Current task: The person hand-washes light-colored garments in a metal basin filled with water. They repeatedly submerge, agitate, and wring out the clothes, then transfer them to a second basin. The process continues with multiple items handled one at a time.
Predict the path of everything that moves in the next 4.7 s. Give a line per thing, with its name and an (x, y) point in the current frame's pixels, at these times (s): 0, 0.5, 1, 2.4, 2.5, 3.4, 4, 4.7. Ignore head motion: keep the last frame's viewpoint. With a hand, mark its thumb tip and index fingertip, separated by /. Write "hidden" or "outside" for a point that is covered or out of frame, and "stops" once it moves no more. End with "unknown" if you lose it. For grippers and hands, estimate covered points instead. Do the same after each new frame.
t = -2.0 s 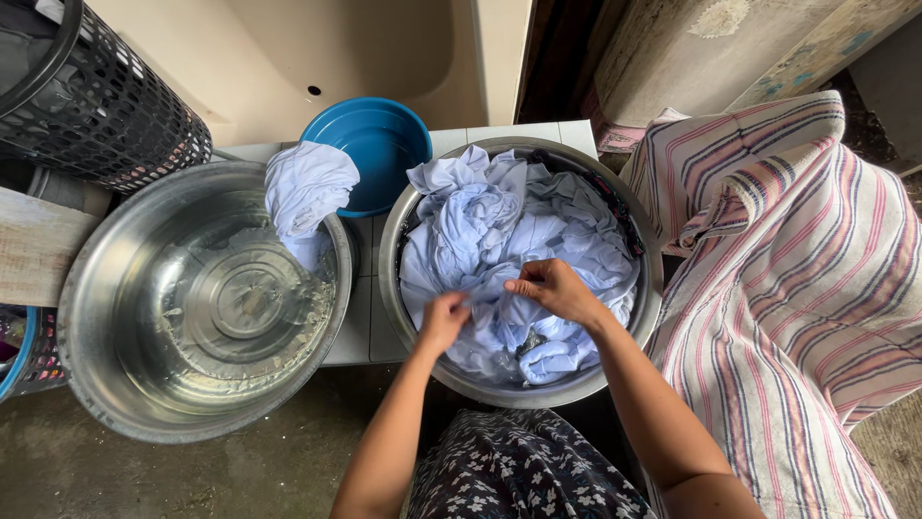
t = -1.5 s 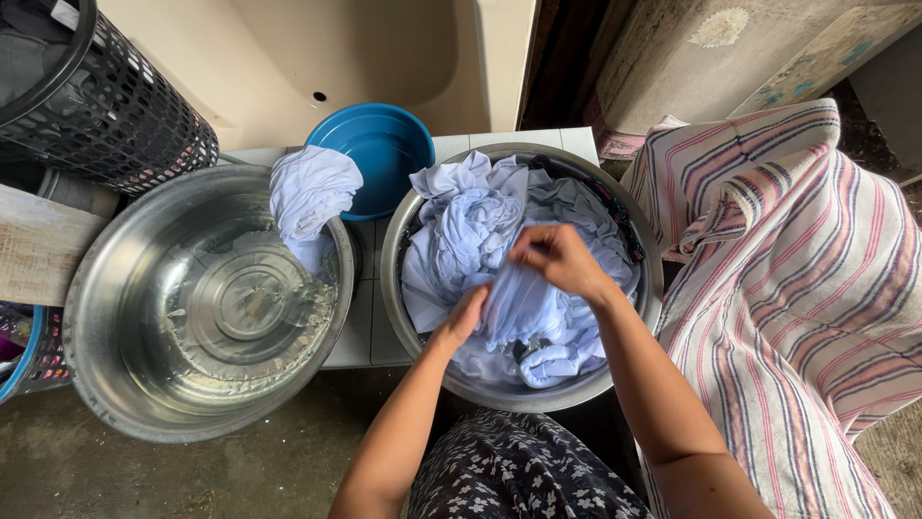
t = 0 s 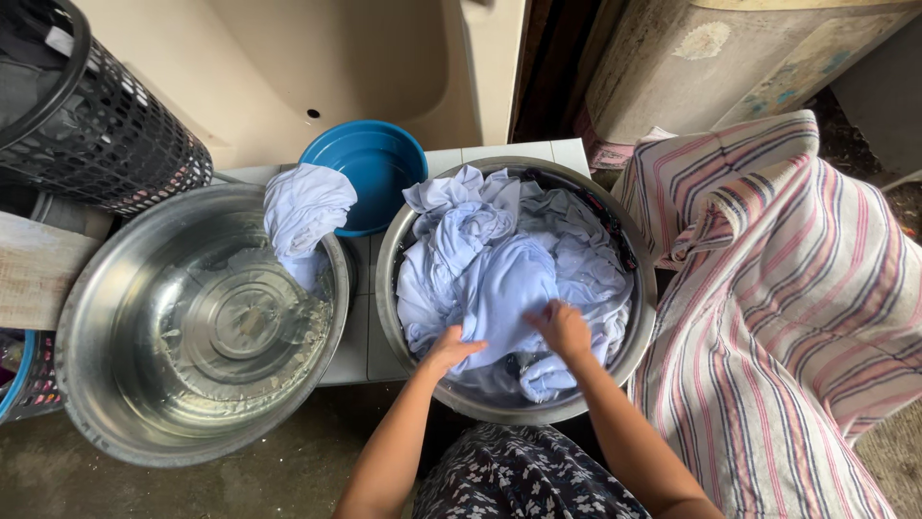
light blue garment: (504, 296) (526, 284) (513, 286) (536, 300) (542, 298) (516, 304) (503, 316) (549, 236)
left hand: (484, 341)/(481, 334) (481, 329)/(471, 313) (462, 275)/(479, 278) (517, 292)/(505, 273) (499, 284)/(496, 270) (497, 336)/(495, 279) (484, 327)/(481, 308) (474, 222)/(473, 178)
right hand: (531, 320)/(549, 319) (606, 231)/(607, 246) (539, 284)/(541, 265) (576, 263)/(564, 258) (606, 258)/(592, 256) (540, 320)/(531, 293) (518, 332)/(513, 308) (642, 217)/(625, 156)

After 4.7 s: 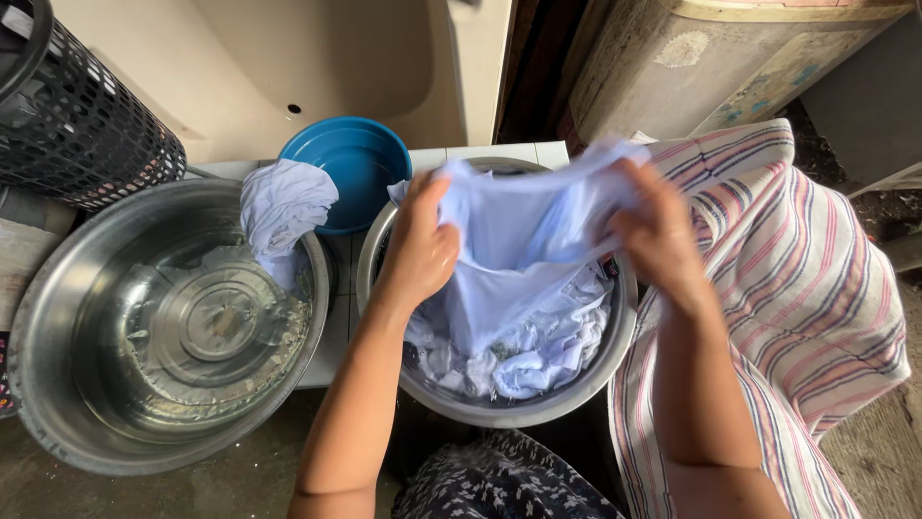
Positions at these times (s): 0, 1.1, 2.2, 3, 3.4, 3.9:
light blue garment: (521, 238) (560, 244) (482, 306) (490, 293) (468, 322) (346, 264)
left hand: (448, 223)/(446, 179) (508, 301)/(487, 249) (416, 296)/(454, 280) (452, 275)/(474, 276) (479, 294)/(484, 305) (300, 282)/(318, 273)
right hand: (613, 221)/(597, 161) (641, 187)/(626, 178) (518, 277)/(491, 284) (512, 280)/(507, 275) (469, 350)/(466, 336) (354, 210)/(352, 219)

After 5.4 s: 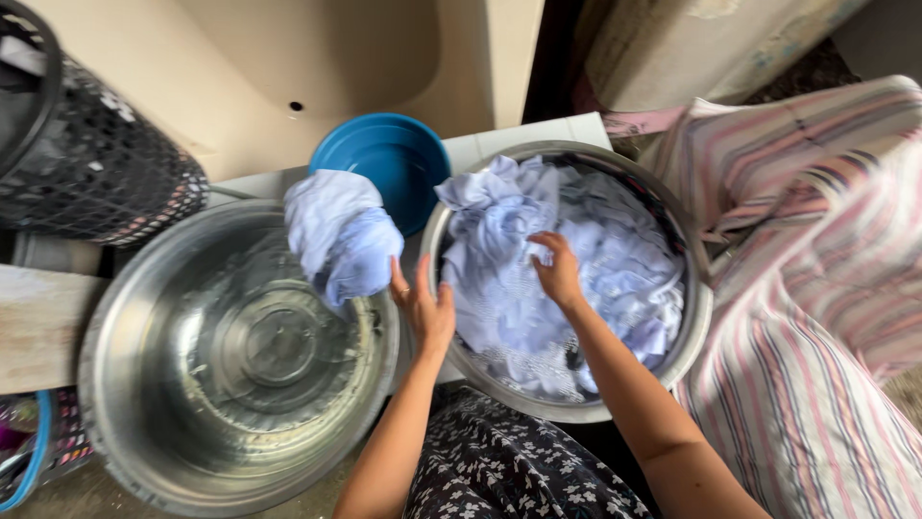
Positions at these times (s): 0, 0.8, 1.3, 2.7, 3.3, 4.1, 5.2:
light blue garment: hidden (554, 290) (569, 292) (547, 289) (581, 287) (559, 269) (569, 288)
left hand: (445, 286)/(427, 257) (530, 298)/(536, 293) (530, 259)/(555, 256) (530, 336)/(526, 323) (579, 280)/(573, 267) (491, 282)/(508, 251) (596, 245)/(612, 258)
right hand: (532, 259)/(531, 236) (555, 307)/(551, 306) (571, 263)/(578, 231) (549, 321)/(543, 306) (627, 245)/(622, 246) (634, 260)/(618, 233) (551, 274)/(543, 265)

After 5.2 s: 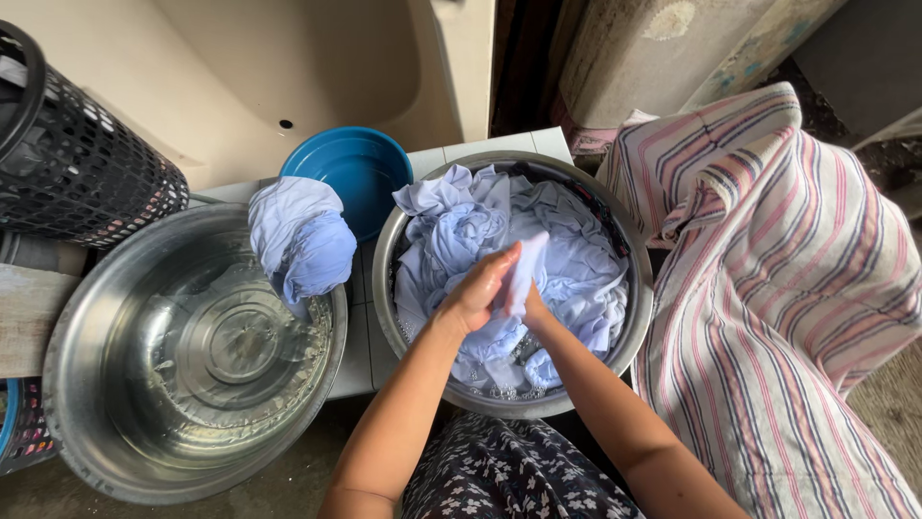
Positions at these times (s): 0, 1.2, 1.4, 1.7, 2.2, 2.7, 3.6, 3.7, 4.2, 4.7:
light blue garment: (507, 293) (493, 275) (493, 285) (493, 271) (505, 286) (525, 282) (521, 298) (515, 300) (509, 317) (522, 262)
left hand: (516, 248)/(535, 262) (468, 293)/(474, 290) (462, 259)/(470, 257) (407, 262)/(422, 262) (439, 280)/(453, 289) (462, 252)/(517, 266) (495, 345)/(496, 294) (490, 348)/(490, 296) (495, 359)/(490, 294) (531, 316)/(499, 260)
right hand: (499, 282)/(493, 273) (488, 341)/(502, 327) (479, 318)/(483, 313) (580, 254)/(576, 263) (580, 246)/(578, 234) (485, 313)/(491, 284) (499, 338)/(500, 314) (500, 337)/(498, 317) (513, 322)/(514, 306) (530, 235)/(538, 233)

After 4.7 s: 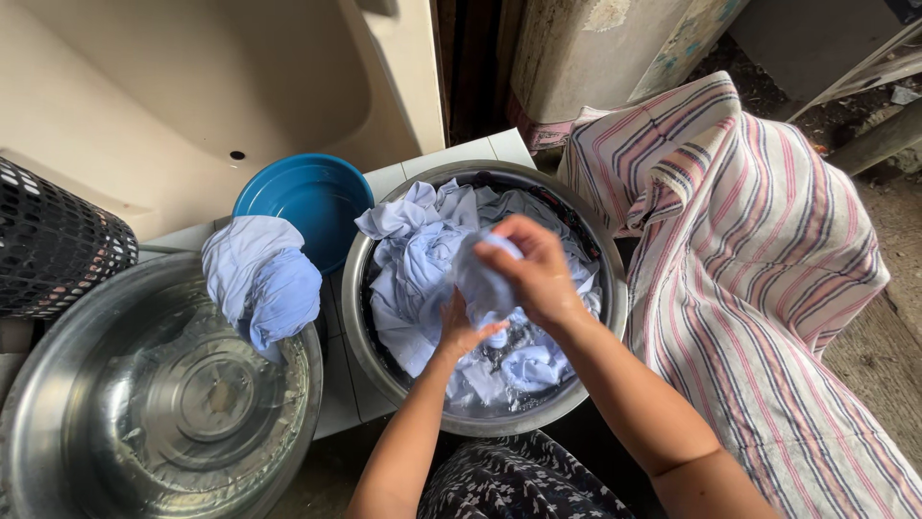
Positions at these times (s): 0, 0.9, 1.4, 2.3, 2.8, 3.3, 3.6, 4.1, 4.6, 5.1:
light blue garment: (486, 277) (455, 306) (442, 318) (272, 286) (238, 298) (237, 278) stops
pale blue garment: hidden hidden hidden hidden hidden hidden (526, 280) (519, 308) (510, 287) (506, 310)
left hand: (505, 325)/(465, 272) (425, 278)/(438, 265) (424, 284)/(452, 283) (230, 317)/(249, 299) (264, 316)/(237, 313) (415, 318)/(417, 303) (467, 330)/(458, 312) (463, 319)/(464, 315) (478, 272)/(491, 275) (494, 275)/(489, 274)
right hand: (487, 253)/(495, 249) (494, 290)/(462, 295) (458, 317)/(462, 315) (286, 224)/(291, 230) (286, 296)/(277, 275) (485, 272)/(485, 250) (504, 299)/(507, 277) (487, 342)/(482, 337) (531, 241)/(528, 228) (512, 254)/(519, 264)

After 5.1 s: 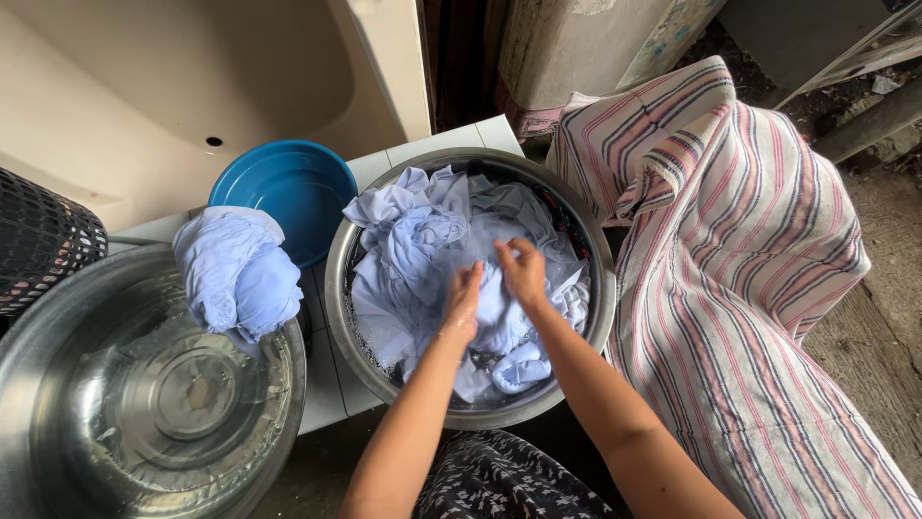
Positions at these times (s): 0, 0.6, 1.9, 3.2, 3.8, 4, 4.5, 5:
pale blue garment: (494, 300) (485, 310) (439, 280) (441, 302) (485, 288) (477, 298) (463, 299) (453, 285)
left hand: (481, 265)/(476, 265) (405, 353)/(416, 342) (385, 260)/(368, 256) (426, 263)/(429, 281) (470, 281)/(478, 275) (459, 264)/(474, 265) (445, 273)/(436, 271) (428, 287)/(421, 291)
right hand: (500, 243)/(506, 254) (571, 285)/(574, 298) (497, 275)/(495, 269) (480, 274)/(477, 264) (501, 249)/(522, 238) (503, 267)/(491, 265) (526, 270)/(520, 265) (477, 316)/(472, 310)

